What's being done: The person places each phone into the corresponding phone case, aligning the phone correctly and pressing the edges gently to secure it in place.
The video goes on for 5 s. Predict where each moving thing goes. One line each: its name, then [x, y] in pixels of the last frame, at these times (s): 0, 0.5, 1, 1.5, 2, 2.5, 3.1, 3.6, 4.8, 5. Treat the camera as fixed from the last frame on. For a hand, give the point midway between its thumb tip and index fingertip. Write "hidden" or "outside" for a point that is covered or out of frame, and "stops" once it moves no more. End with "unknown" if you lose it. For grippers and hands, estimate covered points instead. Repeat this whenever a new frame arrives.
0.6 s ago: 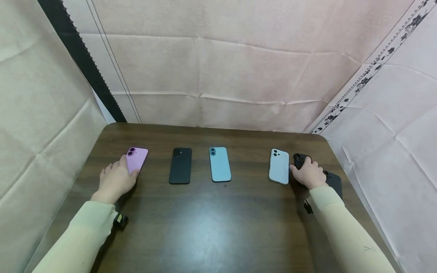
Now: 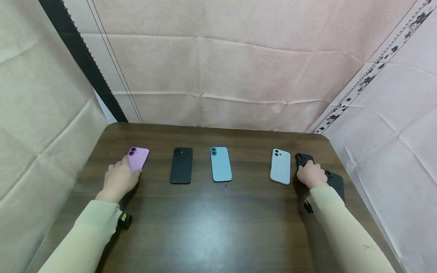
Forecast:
purple phone: [135, 163] [135, 163] [135, 162] [135, 163] [135, 165] [134, 166] [134, 168] [134, 170] [164, 173] [173, 176]
black phone case: [307, 170] [307, 170] [307, 169] [306, 168] [306, 167] [306, 166] [306, 166] [308, 168] [277, 160] [269, 161]
left hand: [131, 163] [133, 164] [133, 163] [131, 162] [131, 164] [133, 165] [124, 161] [126, 163] [157, 165] [167, 168]
right hand: [304, 165] [306, 165] [305, 165] [306, 163] [305, 162] [307, 161] [311, 158] [315, 158] [283, 151] [274, 152]

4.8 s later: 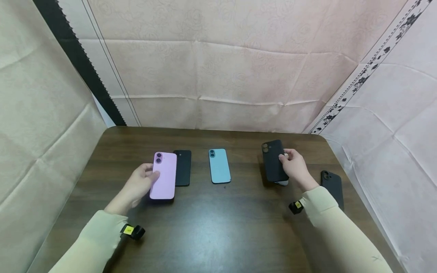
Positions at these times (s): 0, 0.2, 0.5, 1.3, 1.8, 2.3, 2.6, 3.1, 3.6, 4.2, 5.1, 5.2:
purple phone: [163, 176] [172, 179] [182, 181] [202, 183] [204, 183] [204, 182] [205, 182] [204, 181] [202, 180] [201, 180] hidden hidden
black phone case: [275, 161] [267, 162] [258, 162] [229, 175] [224, 179] [219, 181] [218, 181] [218, 180] [216, 179] [214, 180] [212, 184] [213, 184]
left hand: [156, 168] [166, 171] [176, 174] [192, 175] [195, 175] [199, 174] [200, 174] [201, 173] [206, 175] stops
right hand: [280, 152] [272, 153] [263, 154] [235, 167] [228, 171] [224, 173] [223, 173] [222, 172] [221, 171] stops

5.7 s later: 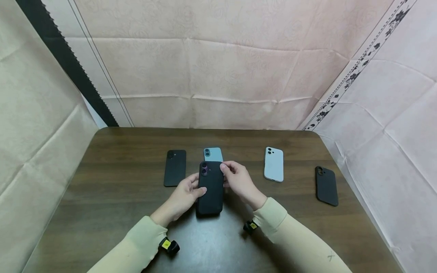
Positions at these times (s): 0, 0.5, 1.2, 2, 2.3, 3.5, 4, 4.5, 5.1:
left hand: [204, 180] [204, 180] [204, 181] [207, 185] [209, 187] [213, 191] unknown
right hand: [219, 165] [218, 166] [219, 166] [220, 164] [218, 163] [213, 163] stops

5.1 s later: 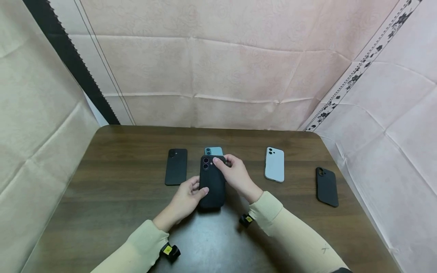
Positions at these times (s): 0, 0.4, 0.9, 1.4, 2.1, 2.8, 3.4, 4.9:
black phone case: [212, 182] [208, 177] [208, 176] [211, 172] [211, 171] [211, 172] [207, 182] [198, 174]
left hand: [207, 182] [204, 179] [204, 179] [206, 184] [204, 182] [205, 184] [198, 172] [180, 161]
right hand: [214, 161] [214, 165] [214, 167] [218, 163] [218, 163] [217, 162] [212, 172] [208, 184]

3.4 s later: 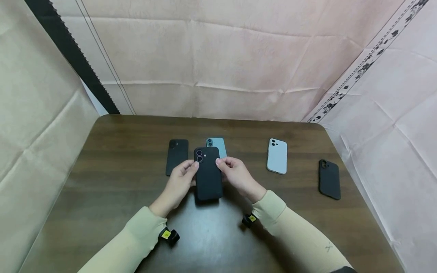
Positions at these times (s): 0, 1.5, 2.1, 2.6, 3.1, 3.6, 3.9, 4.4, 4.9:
black phone case: [208, 174] [199, 165] [199, 165] [201, 159] [202, 163] [203, 166] [203, 168] [202, 175] [201, 186]
left hand: [199, 163] [181, 152] [181, 151] [190, 159] [191, 161] [192, 162] [192, 164] [191, 168] [191, 181]
right hand: [213, 163] [209, 176] [208, 181] [209, 172] [208, 167] [209, 166] [208, 169] [210, 168] [209, 179]

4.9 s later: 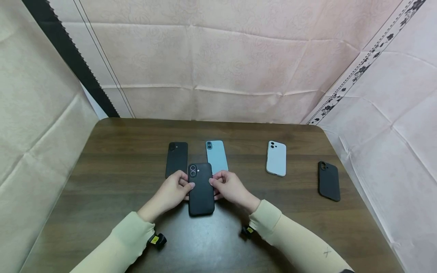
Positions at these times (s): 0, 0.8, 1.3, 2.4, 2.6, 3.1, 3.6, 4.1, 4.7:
black phone case: [201, 189] [199, 202] stops
left hand: [190, 183] [190, 195] [191, 195] [187, 192] [186, 180] [178, 164] [176, 162] [175, 162] [173, 165]
right hand: [209, 182] [208, 196] [207, 197] [208, 193] [213, 184] [234, 169] [268, 158] [305, 161] [323, 171]

